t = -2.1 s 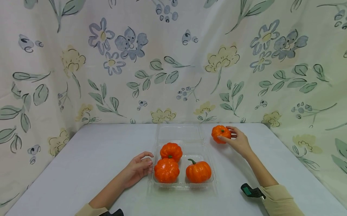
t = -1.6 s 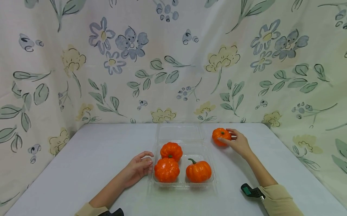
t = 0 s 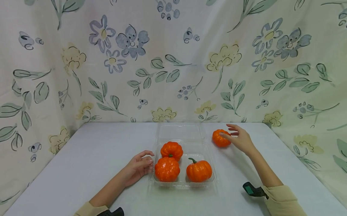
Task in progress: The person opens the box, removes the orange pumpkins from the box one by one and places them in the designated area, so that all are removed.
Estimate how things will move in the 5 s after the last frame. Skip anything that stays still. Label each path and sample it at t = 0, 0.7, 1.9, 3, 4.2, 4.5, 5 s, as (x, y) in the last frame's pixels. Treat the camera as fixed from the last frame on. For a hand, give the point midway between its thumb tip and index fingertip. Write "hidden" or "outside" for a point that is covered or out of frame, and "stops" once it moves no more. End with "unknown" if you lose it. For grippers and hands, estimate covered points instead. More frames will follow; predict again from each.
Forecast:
small orange pumpkin: (199, 171) (199, 171) (199, 171) (195, 171) (192, 169) (193, 167) (194, 163)
right hand: (224, 130) (215, 134) (196, 156) (190, 167) (190, 167) (191, 165) (193, 161)

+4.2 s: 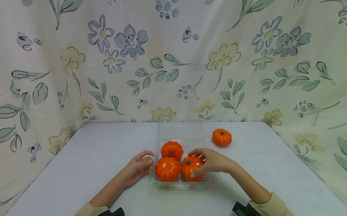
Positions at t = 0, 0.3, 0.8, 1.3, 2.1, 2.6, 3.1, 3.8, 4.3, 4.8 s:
small orange pumpkin: (192, 169) (193, 166) (194, 162) (196, 159) (204, 152) (210, 147) (216, 142) (224, 137) (231, 135) (235, 134)
right hand: (190, 167) (191, 165) (193, 160) (195, 157) (204, 151) (210, 145) (217, 141) (225, 135) (231, 133) (237, 131)

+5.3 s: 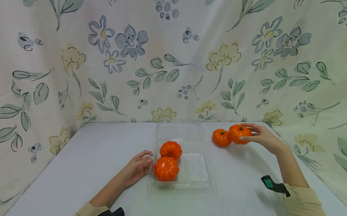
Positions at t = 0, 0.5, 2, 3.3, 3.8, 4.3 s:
small orange pumpkin: (240, 134) (243, 134) (245, 140) stops
right hand: (242, 131) (246, 132) (248, 137) (249, 135) (250, 131) (249, 125)

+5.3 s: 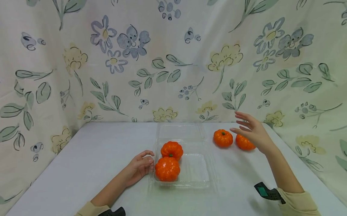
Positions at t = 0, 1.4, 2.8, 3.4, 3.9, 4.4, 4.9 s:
right hand: (234, 121) (205, 133) (186, 150) (179, 152) (175, 151) (172, 150) (171, 150)

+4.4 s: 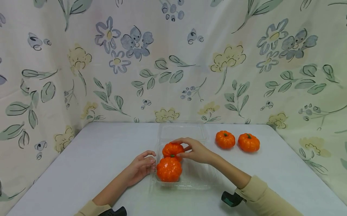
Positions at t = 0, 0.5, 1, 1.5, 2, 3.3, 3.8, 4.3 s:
small orange pumpkin: (173, 152) (174, 152) (176, 151) (177, 150) (180, 149) (187, 150) (191, 150) (197, 148)
right hand: (174, 150) (173, 150) (175, 149) (177, 146) (180, 143) (186, 147) (190, 149) (197, 148)

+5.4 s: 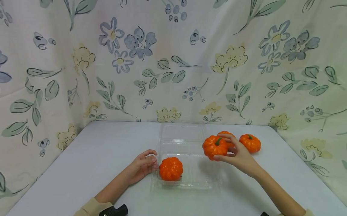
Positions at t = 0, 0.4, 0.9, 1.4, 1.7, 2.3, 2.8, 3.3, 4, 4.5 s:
small orange pumpkin: (215, 148) (220, 149) (225, 151) (228, 152) (229, 152) (231, 154) (232, 156) (232, 158) stops
right hand: (217, 146) (223, 148) (230, 150) (233, 150) (234, 150) (236, 152) (237, 155) stops

